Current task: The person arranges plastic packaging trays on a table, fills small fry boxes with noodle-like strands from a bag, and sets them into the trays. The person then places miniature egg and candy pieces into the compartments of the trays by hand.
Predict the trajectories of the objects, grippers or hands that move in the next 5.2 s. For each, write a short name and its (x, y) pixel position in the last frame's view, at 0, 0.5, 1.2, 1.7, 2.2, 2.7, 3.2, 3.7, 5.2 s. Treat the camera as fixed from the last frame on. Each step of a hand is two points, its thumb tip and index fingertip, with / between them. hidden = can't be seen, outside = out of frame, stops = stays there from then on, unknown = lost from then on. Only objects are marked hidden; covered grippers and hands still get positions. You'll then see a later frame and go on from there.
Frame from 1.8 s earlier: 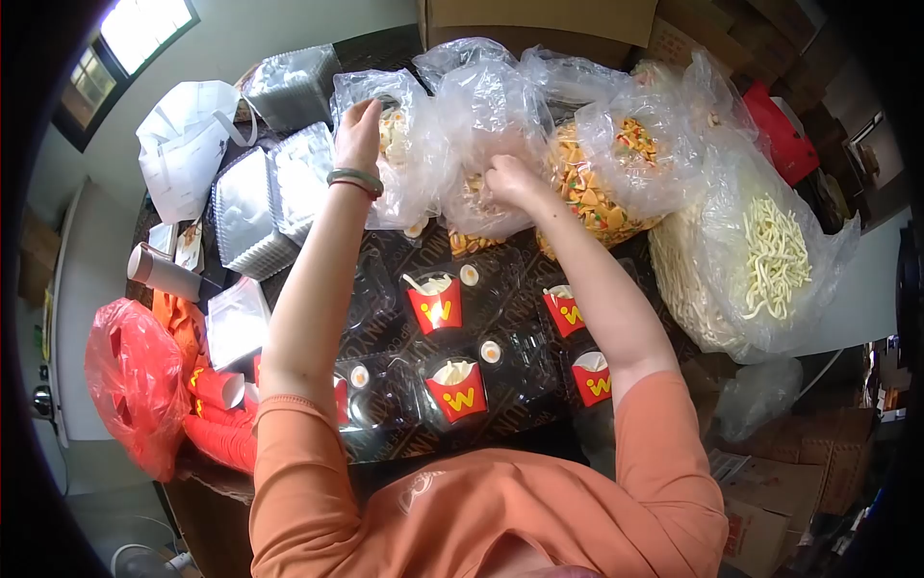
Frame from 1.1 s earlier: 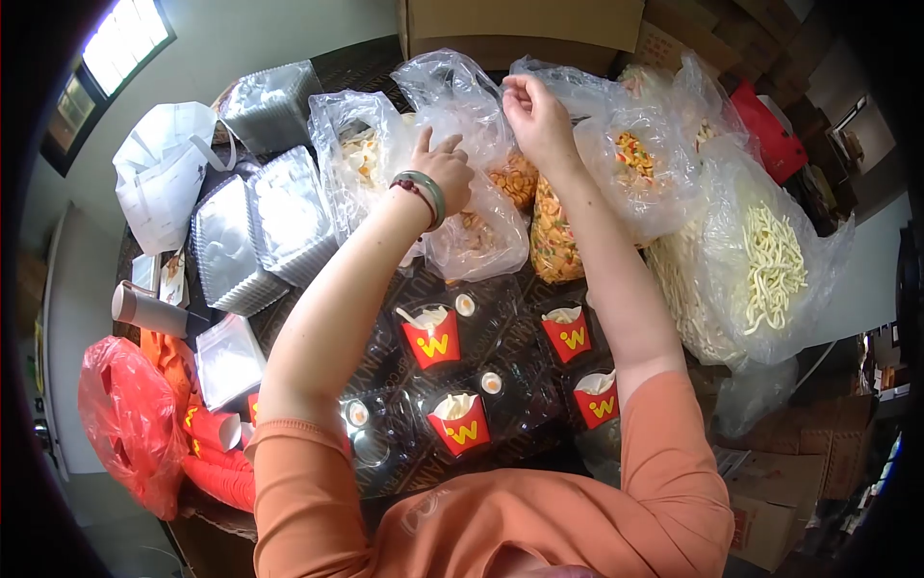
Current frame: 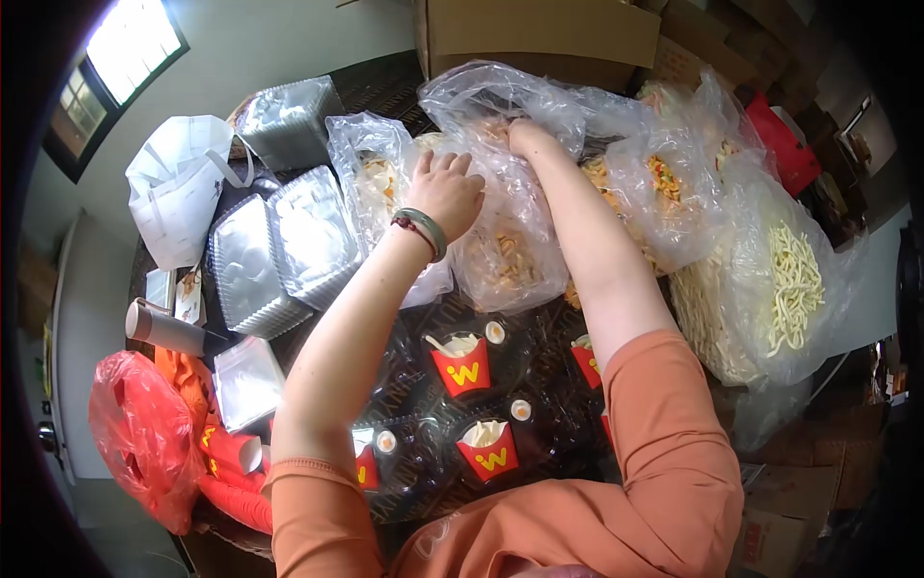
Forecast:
handful of orange mini burger candies: hidden (491, 135) (503, 113) (523, 354) (522, 384) (513, 416) (549, 424) (602, 403) (611, 387)
mini burger candy: hidden hidden hidden hidden (574, 465) (569, 452) (585, 431) (656, 387) (654, 371)
left hand: (479, 194)/(474, 189) (479, 192)/(475, 186) (486, 199)/(507, 197) (494, 310)/(540, 292) (498, 365)/(520, 348) (493, 396)/(512, 385) (531, 403)/(553, 393) (594, 382)/(613, 376) (605, 362)/(626, 360)
right hand: (482, 128)/(487, 127) (461, 126)/(473, 115) (483, 113)/(486, 115) (512, 376)/(506, 346) (534, 402)/(506, 379) (574, 446)/(573, 436) (585, 433)/(584, 417) (660, 394)/(660, 385) (638, 421)/(640, 407)

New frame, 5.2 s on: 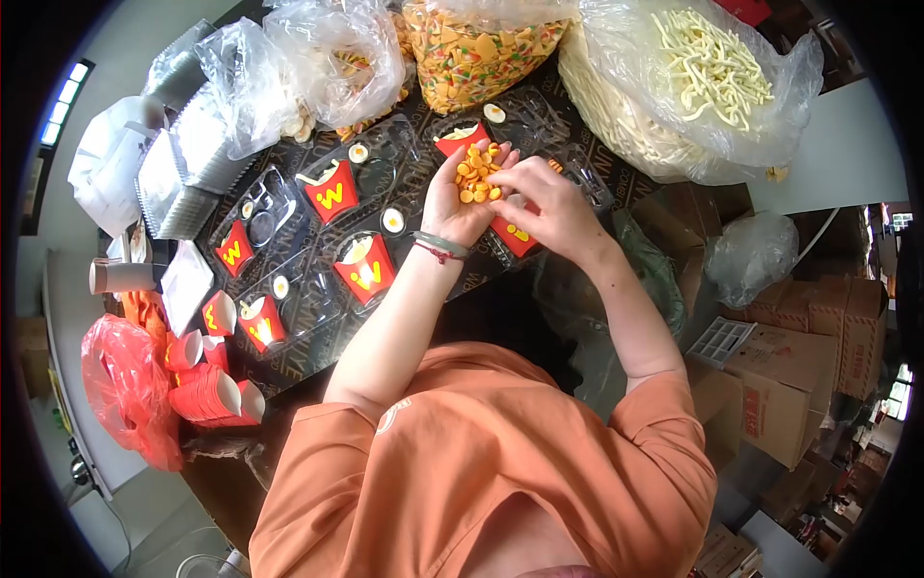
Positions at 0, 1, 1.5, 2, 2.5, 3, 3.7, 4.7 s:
handful of orange mini burger candies: (478, 173) (435, 164) (417, 176) (371, 189) (330, 196) (331, 197) (336, 214) (327, 254)
mini burger candy: hidden hidden hidden (393, 152) (371, 136) stops
mini burger candy: hidden hidden hidden hidden hidden hidden (388, 193) (396, 211)
left hand: (461, 147)/(487, 141) (416, 143)/(439, 131) (398, 152)/(422, 139) (347, 171)/(364, 154) (310, 183)/(324, 166) (308, 185)/(325, 168) (317, 199)/(336, 182) (308, 239)/(326, 221)
right hand: (507, 199)/(503, 180) (508, 99)/(511, 94) (438, 148)/(433, 135) (386, 157)/(391, 145) (369, 143)/(371, 133) (346, 169)/(346, 157) (389, 195)/(384, 186) (390, 223)/(394, 213)

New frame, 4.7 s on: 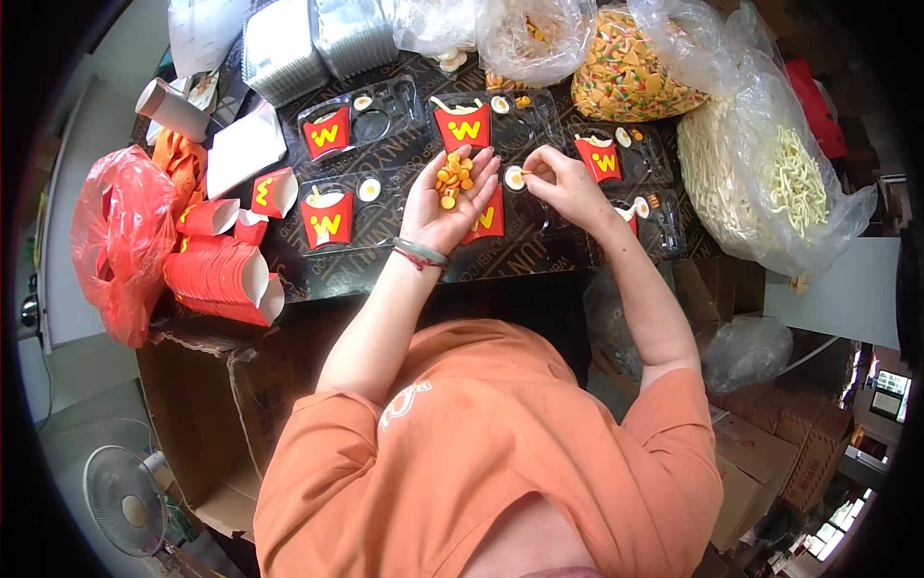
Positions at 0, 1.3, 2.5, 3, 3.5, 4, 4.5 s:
clear plastic bag of mini hot dog candies: (531, 36) (531, 36) (531, 36) (531, 36) (525, 24) (523, 58) (526, 46)
handful of orange mini burger candies: (453, 178) (331, 171) (311, 214) (317, 210) (427, 33) outside hidden
left hand: (442, 154)/(469, 147) (313, 155)/(330, 138) (294, 198)/(307, 180) (298, 191)/(316, 176) (420, 1)/(434, 6) outside outside
right hand: (525, 179)/(529, 173) (380, 89)/(374, 86) (386, 180)/(382, 177) (389, 186)/(391, 182) outside outside (526, 32)/(527, 32)

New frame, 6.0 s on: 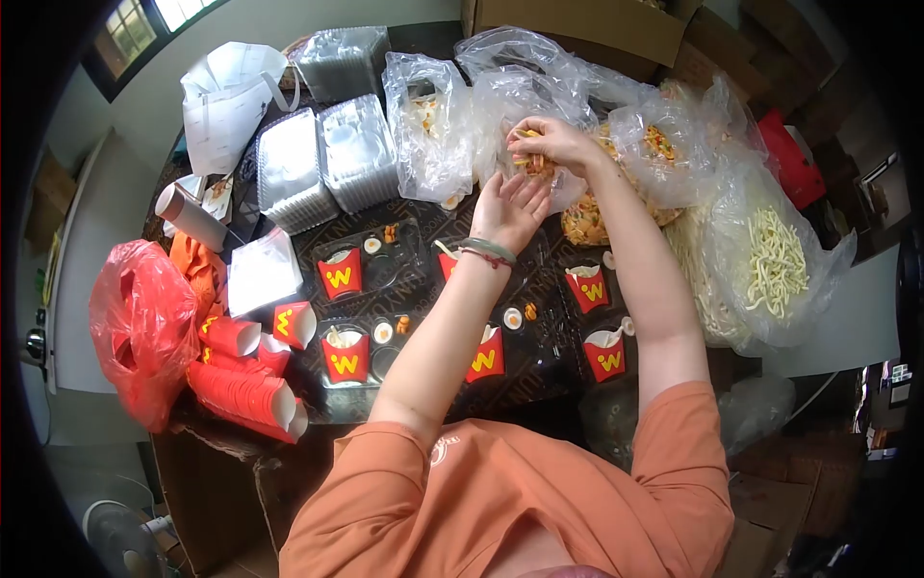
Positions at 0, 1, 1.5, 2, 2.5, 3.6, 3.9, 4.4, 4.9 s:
handful of yellow mini hot dog candies: (531, 153) (570, 339) (600, 343) (597, 340) (598, 338) (535, 347) (488, 353) (492, 342) (476, 292)
mini hot dog candy: hidden (588, 340) (653, 326) (650, 331) stops
mini hot dog candy: hidden hidden hidden hidden hidden (559, 338) (546, 331) (538, 328) (539, 327)
left hand: (500, 174)/(525, 173) (567, 314)/(589, 318) (598, 317)/(614, 323) (597, 314)/(614, 320) (597, 313)/(614, 319) (527, 322)/(549, 324) (478, 329)/(499, 327) (480, 320)/(502, 317) (463, 272)/(485, 266)
right hand: (514, 149)/(512, 144) (594, 346)/(595, 335) (661, 334)/(660, 328) (655, 333)/(658, 334) (649, 334)/(655, 334) (584, 348)/(586, 343) (555, 343)/(562, 343) (542, 346)/(550, 337) (527, 253)/(532, 254)

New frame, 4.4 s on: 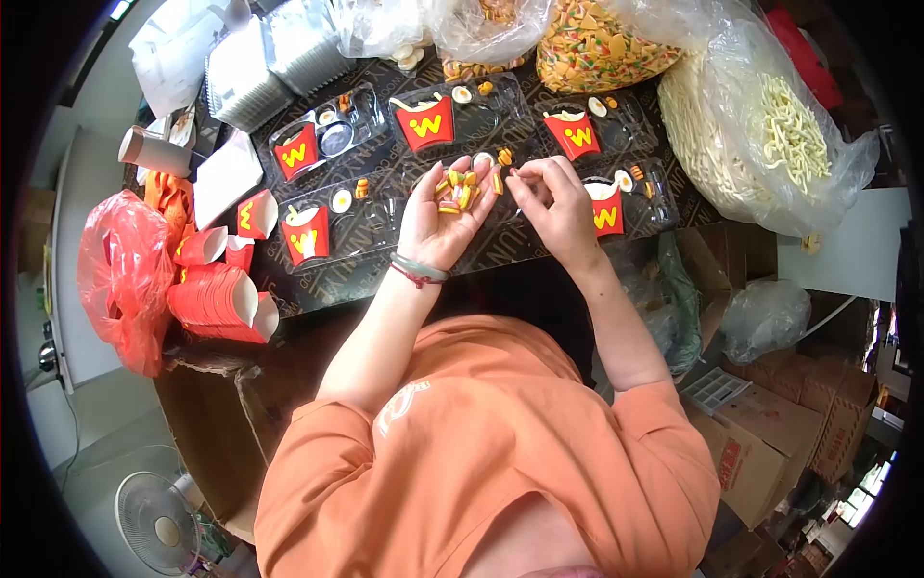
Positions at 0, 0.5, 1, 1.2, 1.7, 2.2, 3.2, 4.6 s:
handful of yellow mini hot dog candies: (456, 189) (437, 140) (438, 140) (455, 139) (492, 141) (477, 149) (306, 232) (287, 199)
mini hot dog candy: hidden hidden hidden hidden (632, 108) (611, 102) (612, 113) (612, 113)
left hand: (439, 165)/(465, 159) (420, 120)/(445, 111) (420, 119)/(447, 113) (443, 113)/(470, 110) (478, 115)/(504, 116) (456, 125)/(487, 121) (288, 224)/(302, 209) (268, 190)/(278, 173)
right hand: (514, 184)/(522, 174) (492, 93)/(500, 95) (474, 107)/(480, 102) (474, 146)/(476, 136) (632, 106)/(635, 109) (609, 106)/(612, 103) (363, 215)/(361, 211) (345, 110)/(350, 106)

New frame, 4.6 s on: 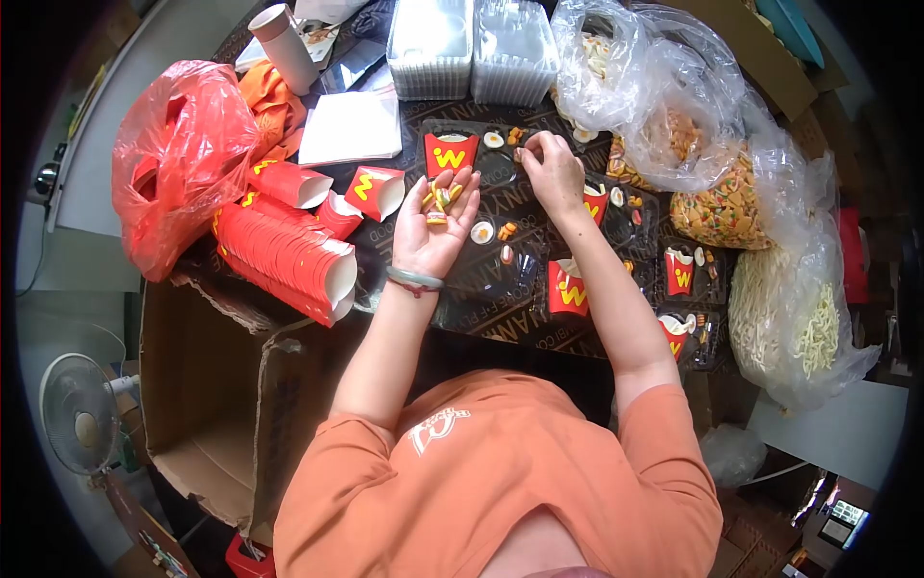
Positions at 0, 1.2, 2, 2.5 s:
handful of yellow mini hot dog candies: (440, 202) (500, 155) (503, 149) (491, 140)
left hand: (422, 180)/(447, 172) (504, 131)/(514, 131) (512, 132)/(518, 131) (492, 120)/(501, 122)
right hand: (526, 149)/(529, 148) (524, 130)/(531, 127) (532, 132)/(528, 129) (532, 136)/(538, 130)

